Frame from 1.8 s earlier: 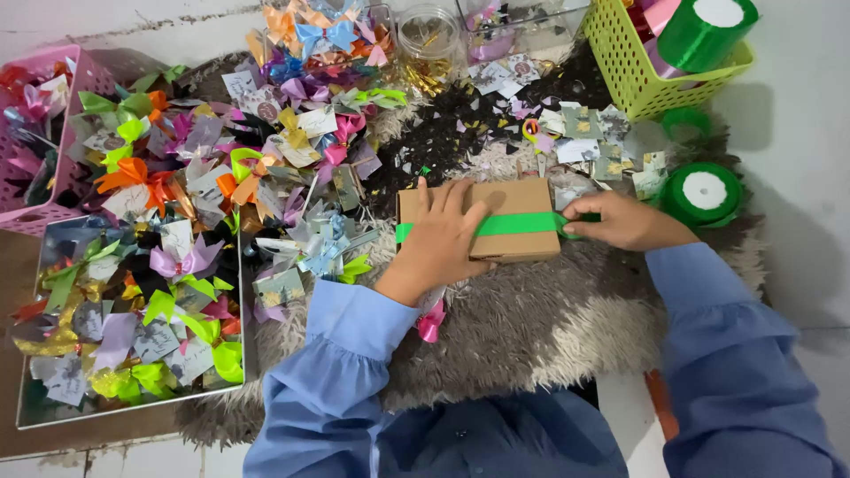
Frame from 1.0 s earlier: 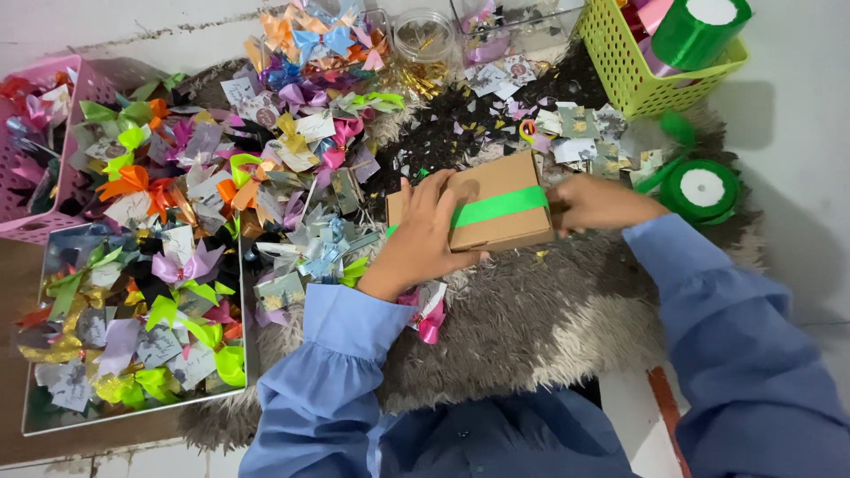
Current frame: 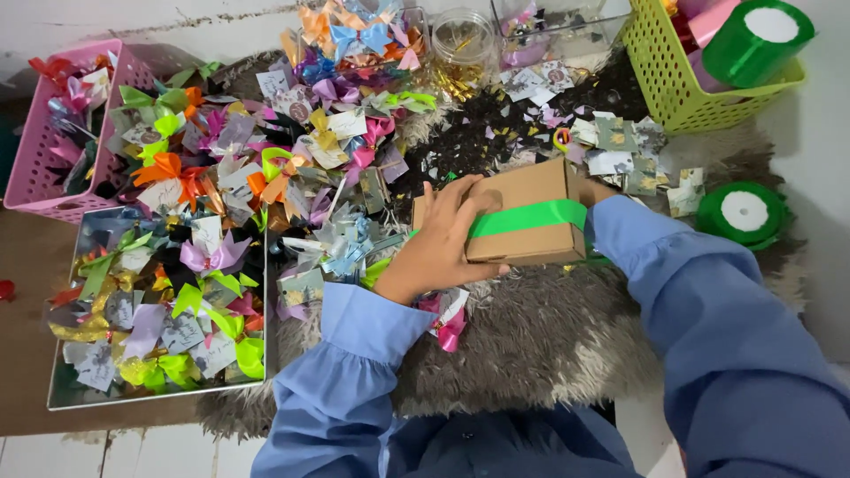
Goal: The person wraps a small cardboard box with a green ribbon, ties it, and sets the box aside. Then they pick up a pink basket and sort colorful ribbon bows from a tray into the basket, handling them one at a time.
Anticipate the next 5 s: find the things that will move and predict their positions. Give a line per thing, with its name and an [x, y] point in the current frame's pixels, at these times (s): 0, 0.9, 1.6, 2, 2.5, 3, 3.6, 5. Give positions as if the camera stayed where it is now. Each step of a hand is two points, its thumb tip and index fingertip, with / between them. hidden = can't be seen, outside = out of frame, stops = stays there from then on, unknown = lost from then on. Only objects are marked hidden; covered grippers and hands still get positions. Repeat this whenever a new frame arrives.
small brown cardboard box: [502, 216] [505, 229] [515, 247] [513, 239] [514, 240] [522, 237] [517, 238] [514, 236]
green satin ribbon: [529, 216] [532, 232] [548, 258] [544, 239] [540, 240] [538, 244] [545, 241] [531, 242]
left hand: [504, 271]/[497, 205] [508, 284]/[497, 213] [509, 296]/[525, 236] [515, 287]/[518, 228] [527, 287]/[526, 226] [484, 252]/[484, 213] [503, 274]/[524, 259] [533, 289]/[530, 291]
right hand: [542, 224]/[554, 240] [476, 170]/[490, 202] [451, 183]/[459, 196] [478, 159]/[478, 140] [463, 145]/[463, 113] [487, 303]/[473, 312] [510, 357]/[496, 347] [608, 242]/[611, 239]

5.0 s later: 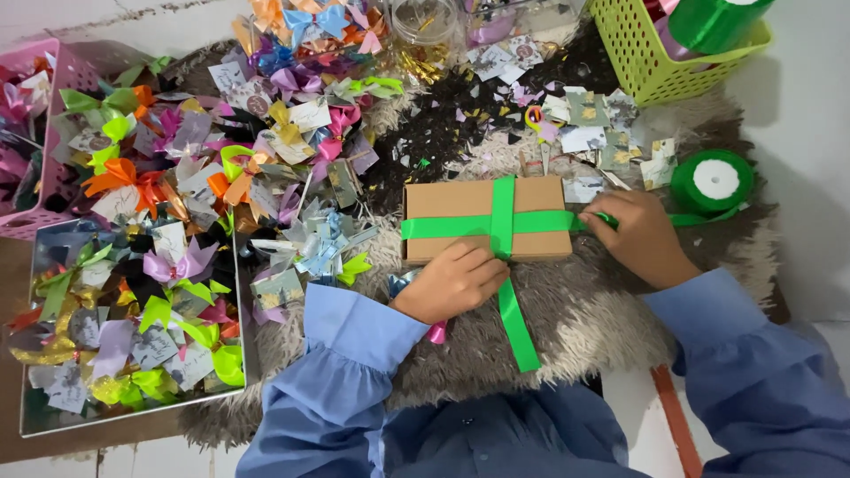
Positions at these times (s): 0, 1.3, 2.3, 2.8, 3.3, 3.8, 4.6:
small brown cardboard box: [486, 219] [482, 188] [485, 159] [481, 144] [480, 143] [481, 140] [483, 172]
green satin ribbon: [505, 223] [493, 188] [490, 177] [526, 173] [508, 205] [509, 179] [490, 164]
left hand: [508, 271]/[506, 274] [487, 237]/[495, 230] [482, 185]/[500, 142] [473, 166]/[484, 106] [478, 167]/[482, 105] [482, 174]/[484, 108] [474, 164]/[485, 140]
right hand: [583, 218]/[585, 215] [547, 211]/[546, 155] [557, 161]/[548, 150] [567, 184]/[568, 139] [556, 217]/[556, 221] [580, 192]/[613, 206] [582, 161]/[575, 159]

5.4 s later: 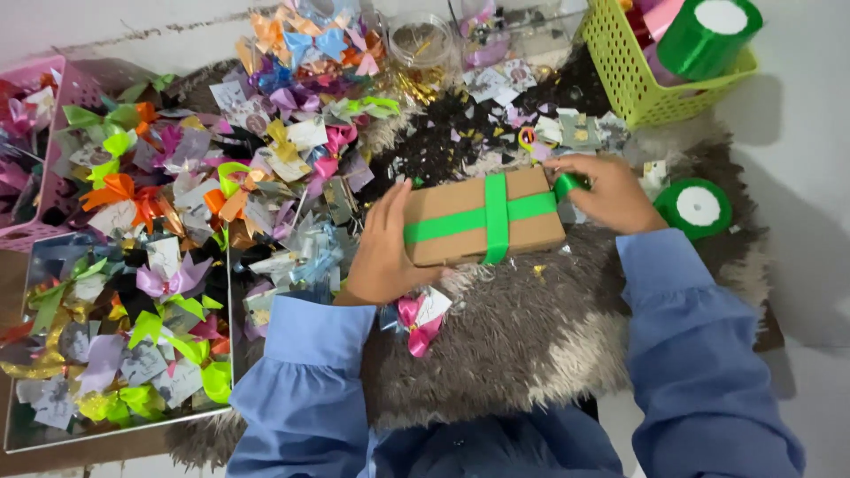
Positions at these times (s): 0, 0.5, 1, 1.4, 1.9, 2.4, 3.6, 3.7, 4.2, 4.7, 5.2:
small brown cardboard box: [481, 216] [473, 216] [474, 218] [448, 153] [262, 101] [336, 114] [380, 111] [427, 129] [446, 148] [414, 134] [414, 134]
green satin ribbon: [497, 215] [492, 219] [499, 230] [445, 164] [479, 188] [472, 211] [468, 206] [467, 212] [541, 168] [544, 194] [562, 156]
left hand: [441, 271]/[409, 179] [420, 267]/[404, 184] [418, 249]/[414, 193] [414, 244]/[352, 161] [311, 205]/[291, 162] [337, 203]/[350, 177] [389, 223]/[327, 166] [415, 245]/[362, 181] [420, 235]/[362, 174] [403, 219]/[343, 178] [404, 216]/[340, 180]
right hand: [571, 185]/[548, 160] [569, 192]/[548, 158] [570, 191]/[532, 177] [583, 172]/[558, 156] [644, 144]/[625, 137] [522, 205]/[511, 174] [514, 213]/[495, 177] [492, 242]/[480, 196] [597, 146]/[591, 130] [608, 156]/[618, 124] [502, 235]/[489, 211]

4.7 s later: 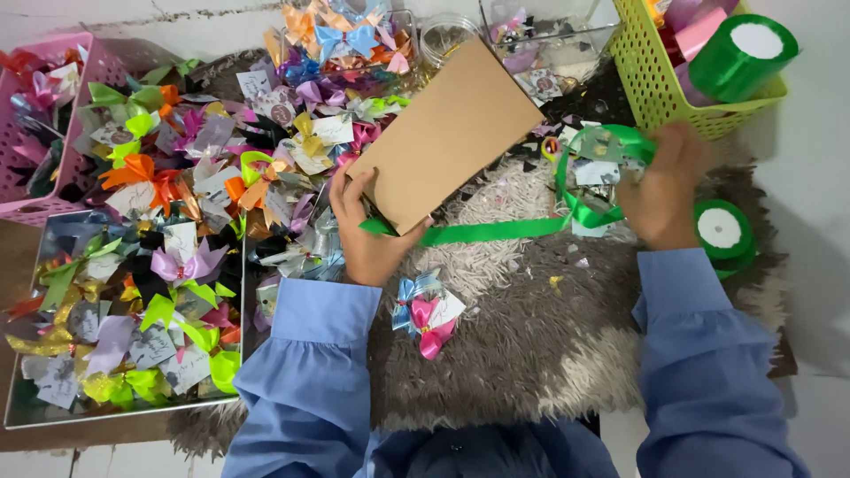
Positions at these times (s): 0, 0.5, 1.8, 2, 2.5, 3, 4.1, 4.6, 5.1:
small brown cardboard box: [446, 135] [446, 136] [454, 142] [455, 144] [458, 146] [471, 176] [470, 176] [486, 183] [493, 181]
green satin ribbon: [568, 206] [590, 168] [598, 151] [597, 152] [602, 151] [614, 168] [615, 164] [627, 168] [639, 168]
left hand: [428, 220]/[371, 175] [428, 218]/[368, 176] [432, 214]/[377, 175] [432, 215]/[378, 175] [433, 217]/[381, 175] [443, 237]/[401, 168] [447, 226]/[399, 160] [446, 236]/[418, 179] [433, 234]/[379, 161]
right hand: [637, 172]/[651, 140] [523, 243]/[511, 218] [630, 158]/[625, 155] [629, 160]/[626, 158] [614, 167]/[616, 167] [544, 224]/[553, 217] [560, 191]/[551, 209] [545, 192]/[556, 153] [560, 196]/[592, 141]

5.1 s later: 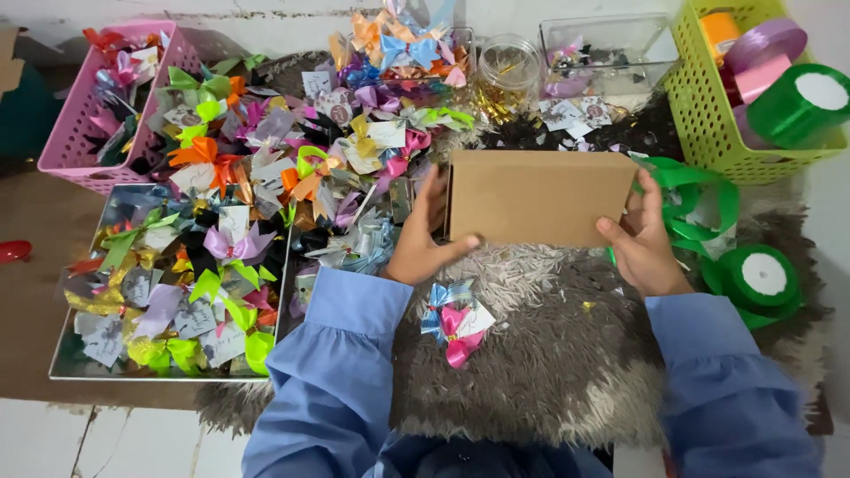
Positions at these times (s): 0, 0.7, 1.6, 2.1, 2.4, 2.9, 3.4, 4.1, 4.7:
small brown cardboard box: [539, 198] [414, 47] [189, 26] [265, 43] [269, 57] [292, 47] [297, 51] stops
green satin ribbon: [688, 202] [665, 194] [656, 199] [661, 206] [670, 204] stops
left hand: [475, 242]/[432, 166] [383, 81]/[315, 21] [154, 39]/[122, 35] [203, 32]/[194, 44] [220, 50]/[189, 69] [254, 58]/[242, 57] [281, 61]/[264, 81] [257, 66]/[269, 56] [160, 112]/[151, 132]
right hand: [603, 221]/[642, 170] [622, 204]/[608, 169] [604, 205]/[585, 181] [603, 209]/[587, 188] [604, 202]/[583, 191] [601, 213]/[579, 201] [597, 216]/[576, 205] stops

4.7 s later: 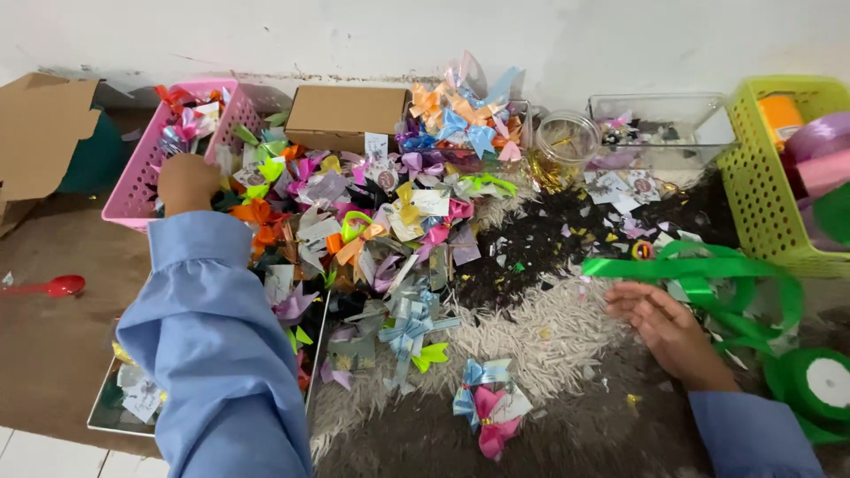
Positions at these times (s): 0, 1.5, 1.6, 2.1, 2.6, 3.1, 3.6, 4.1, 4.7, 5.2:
pink plastic basket of bows: [179, 149] [592, 271] [595, 275] [568, 282] stops
black bow with white tag: hidden hidden hidden [546, 355] [585, 250] [560, 262] [558, 273] [555, 280] [694, 216] [696, 231]
left hand: [215, 166]/[205, 183] [539, 292]/[545, 281] [540, 314]/[569, 270] [539, 352]/[537, 337] [554, 262]/[554, 234] [557, 275]/[553, 237] [575, 269]/[573, 242] [568, 273]/[570, 257] [515, 286]/[513, 245] [517, 284]/[512, 278]
right hand: [638, 303]/[616, 289] [693, 291]/[701, 293] [693, 296]/[698, 294] [551, 388]/[554, 341] [585, 258]/[603, 272] [571, 300]/[596, 219] [583, 257]/[584, 249] [589, 253]/[585, 253] [727, 226]/[732, 211] [730, 235]/[718, 225]

